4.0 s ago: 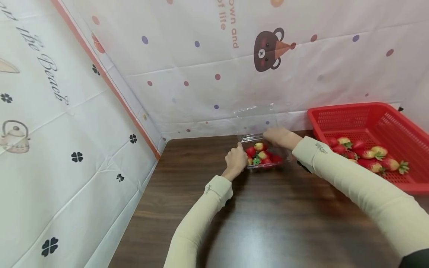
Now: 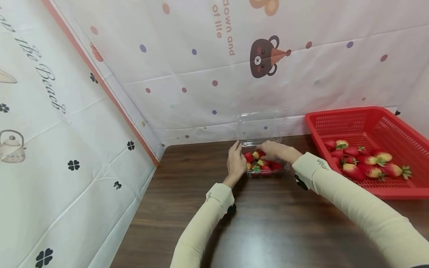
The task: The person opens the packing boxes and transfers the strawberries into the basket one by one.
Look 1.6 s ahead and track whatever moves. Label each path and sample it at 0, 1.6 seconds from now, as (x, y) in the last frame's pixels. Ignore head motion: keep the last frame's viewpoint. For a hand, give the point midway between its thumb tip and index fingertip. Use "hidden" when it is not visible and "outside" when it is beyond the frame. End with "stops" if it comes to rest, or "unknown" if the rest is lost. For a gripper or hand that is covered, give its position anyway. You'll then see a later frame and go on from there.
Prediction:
red strawberry with yellow top: (259, 154) (267, 136)
right hand: (261, 156) (266, 138)

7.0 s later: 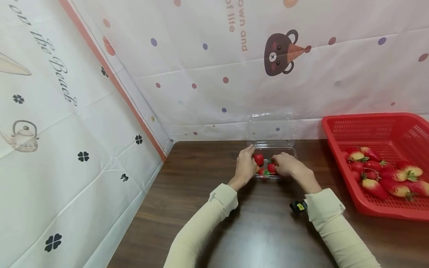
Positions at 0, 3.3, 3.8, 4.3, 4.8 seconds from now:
red strawberry: hidden (285, 169) (283, 168) (283, 169) (281, 152)
right hand: (277, 166) (328, 126) (284, 168) (285, 173) (283, 159)

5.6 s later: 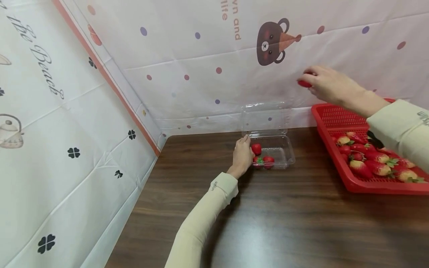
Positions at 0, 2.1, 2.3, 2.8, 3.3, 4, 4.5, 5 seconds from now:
red strawberry: (257, 149) (257, 149) (257, 149) (254, 147) (259, 150) (266, 142) (271, 131) (271, 119)

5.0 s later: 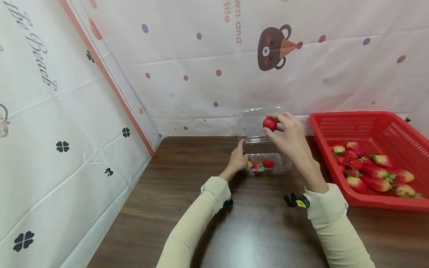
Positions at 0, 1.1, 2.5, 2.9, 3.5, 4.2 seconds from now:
red strawberry: (269, 124) (318, 74) hidden hidden hidden hidden
right hand: (269, 124) (316, 77) unknown

